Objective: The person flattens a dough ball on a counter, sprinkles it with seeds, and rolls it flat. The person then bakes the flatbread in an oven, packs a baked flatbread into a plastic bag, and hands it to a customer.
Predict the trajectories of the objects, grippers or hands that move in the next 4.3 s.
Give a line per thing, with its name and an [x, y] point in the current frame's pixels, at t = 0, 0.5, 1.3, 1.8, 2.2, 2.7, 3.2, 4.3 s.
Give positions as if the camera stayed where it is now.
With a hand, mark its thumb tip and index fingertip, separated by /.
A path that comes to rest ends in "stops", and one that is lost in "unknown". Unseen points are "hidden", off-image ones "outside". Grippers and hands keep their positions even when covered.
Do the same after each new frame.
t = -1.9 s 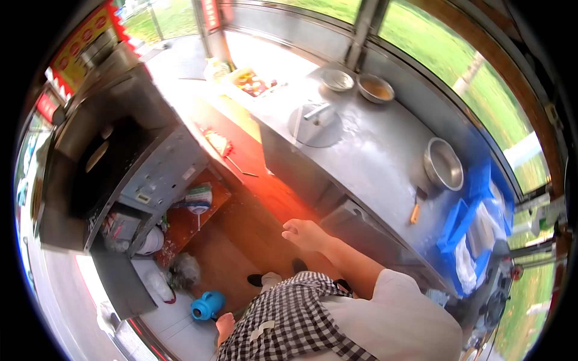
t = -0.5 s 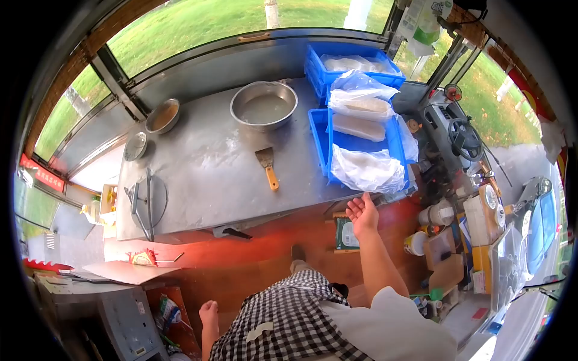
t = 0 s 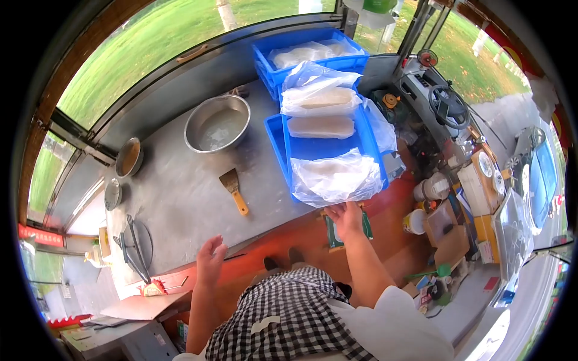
plastic-wrapped dough log: [320, 97] [320, 97] [331, 96] [325, 95] [327, 95] [326, 107] [328, 122] [328, 118]
left hand: [223, 246]/[220, 237] [248, 189]/[246, 177] [321, 81]/[324, 67] [333, 107]/[330, 89] [336, 110]/[333, 87] [336, 117]/[332, 95] [339, 135]/[334, 115] [331, 133]/[337, 113]
right hand: [345, 193]/[341, 192] [347, 193]/[342, 192] [344, 181]/[339, 177] [346, 176]/[340, 169] [350, 188]/[346, 180] [347, 194]/[341, 188] [344, 190]/[338, 184] [343, 198]/[337, 190]

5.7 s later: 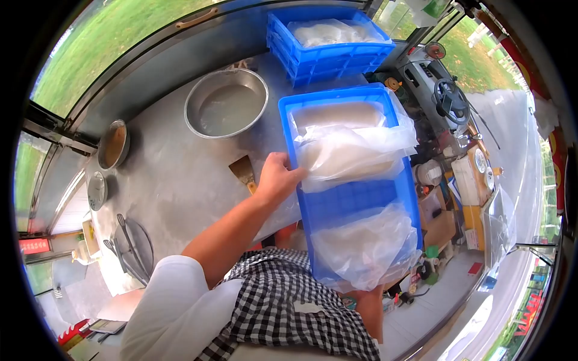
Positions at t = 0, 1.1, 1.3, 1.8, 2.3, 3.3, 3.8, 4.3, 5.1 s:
blue plastic tray of dough logs: [350, 190] [320, 293] [307, 292] [298, 286] [303, 302] [280, 297] [276, 249] [274, 209] [262, 174]
plastic-wrapped dough log: [350, 153] [315, 274] [300, 272] [290, 264] [298, 283] [272, 277] [272, 227] [269, 190] [254, 153]
stainless steel cabinet door: hidden [250, 283] [250, 283] [230, 256] [346, 223] [326, 241] stops
left hand: [304, 172]/[300, 170] [278, 292]/[277, 293] [262, 286]/[262, 287] [228, 280]/[226, 264] [251, 291]/[266, 293] [250, 290]/[252, 288] [250, 234]/[251, 232] [254, 219]/[251, 213] [245, 185]/[237, 182]
right hand: [377, 249]/[369, 237] [352, 335]/[351, 321] [339, 334]/[338, 320] [320, 336]/[321, 323] [321, 347]/[326, 333] [300, 328]/[302, 320] [285, 274]/[287, 270] [280, 230]/[280, 228] [262, 251]/[262, 249]

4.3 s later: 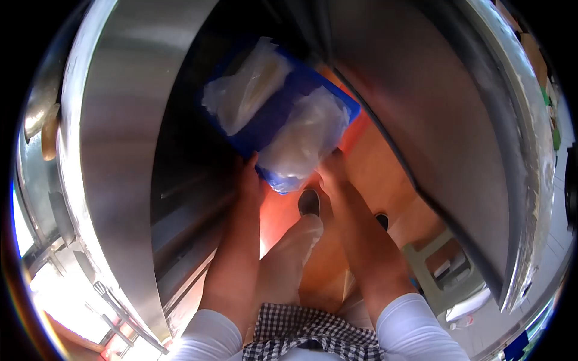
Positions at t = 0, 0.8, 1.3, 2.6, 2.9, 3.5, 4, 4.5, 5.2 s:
blue plastic tray of dough logs: [278, 113] [227, 77] [224, 74] [226, 70] [242, 76] hidden hidden hidden hidden
plastic-wrapped dough log: [246, 88] [196, 64] [193, 62] [199, 59] hidden hidden hidden hidden hidden
stainless steel cabinet door: [438, 126] [438, 126] [438, 126] [438, 126] [438, 126] [425, 124] hidden hidden hidden
left hand: [258, 155]/[251, 148] [218, 114]/[209, 120] [223, 115]/[212, 119] [221, 101]/[214, 110] [231, 136]/[220, 140] [285, 353]/[280, 332] unknown
right hand: [317, 146]/[316, 140] [315, 199]/[316, 192] [313, 191]/[315, 184] [333, 227]/[335, 218] [333, 242]/[337, 226] [487, 320]/[525, 273] outside unknown

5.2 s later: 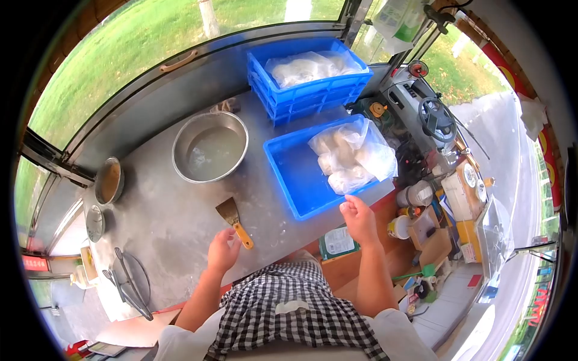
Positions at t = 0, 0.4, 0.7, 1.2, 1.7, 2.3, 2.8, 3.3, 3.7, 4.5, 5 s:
metal scraper with wooden handle: [235, 223] [235, 223] [235, 223] [235, 223] [235, 223] [232, 218] [235, 223] [261, 197] [276, 188] [223, 156] [209, 152]
translucent plastic cover sheet: [356, 153] [356, 153] [356, 153] [356, 153] [356, 153] [363, 147] [379, 146] [374, 149] [360, 137] stops
left hand: [239, 241]/[233, 233] [241, 225]/[235, 220] [252, 227]/[245, 223] [254, 231]/[246, 229] [241, 222]/[234, 220] [245, 228]/[231, 225] [247, 232]/[240, 231] [271, 209]/[265, 202] [284, 198]/[276, 191] [224, 197]/[213, 192] [201, 203]/[195, 200]
right hand: [342, 207]/[347, 198] [338, 143]/[339, 134] [316, 76]/[316, 69] [295, 82]/[291, 79] [314, 77]/[314, 72] [339, 145]/[339, 142] [389, 136]/[392, 131] [389, 146]/[394, 137] [387, 131]/[393, 121] [234, 155]/[234, 161] [213, 148]/[213, 154]

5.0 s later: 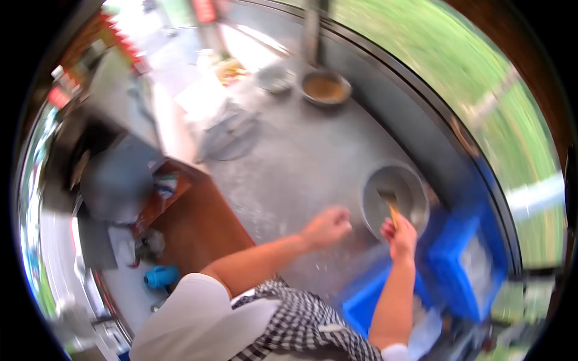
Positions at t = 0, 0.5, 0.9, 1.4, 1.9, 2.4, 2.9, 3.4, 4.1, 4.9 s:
metal scraper with wooden handle: [392, 208] [419, 293] [410, 343] [387, 356] [392, 355] [410, 349] [405, 338] [402, 334] [400, 333] [399, 328]
left hand: [348, 226]/[347, 215] [386, 217]/[385, 204] [402, 227]/[399, 221] [385, 322]/[392, 319] [361, 337]/[373, 329] [365, 343]/[385, 334] [368, 341]/[386, 332] [369, 339]/[385, 332] [373, 338]/[383, 332] [368, 339]/[382, 334]
right hand: [398, 215]/[392, 215] [422, 316]/[421, 306] [410, 353]/[412, 349] [384, 360]/[386, 355] [388, 360]/[390, 355] [408, 356]/[413, 350] [403, 345]/[408, 339] [401, 341]/[406, 335] [400, 340]/[404, 334] [402, 334]/[404, 328]

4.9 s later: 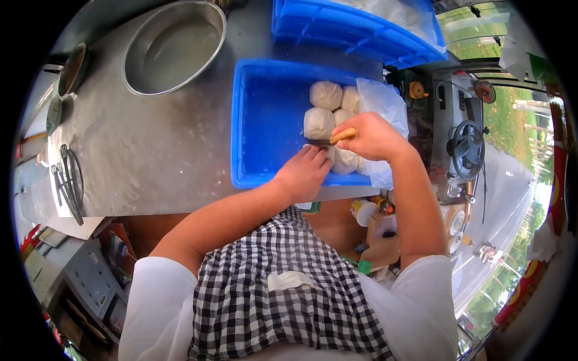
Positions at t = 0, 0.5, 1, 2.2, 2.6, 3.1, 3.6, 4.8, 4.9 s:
metal scraper with wooden handle: [332, 139] [374, 157] [365, 165] [361, 163] [359, 161] [337, 162] [318, 130] [264, 112] [263, 120]
round dough ball: [320, 155] [320, 155] [320, 155] [323, 152] [320, 155] [292, 145] [178, 81] [180, 68] [181, 68]
left hand: [317, 180]/[327, 161] [322, 186]/[334, 165] [320, 183]/[332, 162] [320, 184]/[333, 162] [310, 188]/[313, 150] [315, 159]/[298, 137] [173, 72]/[179, 64] [183, 74]/[177, 58] [184, 75]/[179, 59]
right hand: [342, 144]/[338, 134] [385, 158]/[386, 156] [374, 167]/[376, 165] [370, 162]/[368, 161] [371, 160]/[367, 159] [352, 161]/[348, 158] [345, 137]/[340, 131] [277, 118]/[279, 117] [275, 128]/[276, 124]

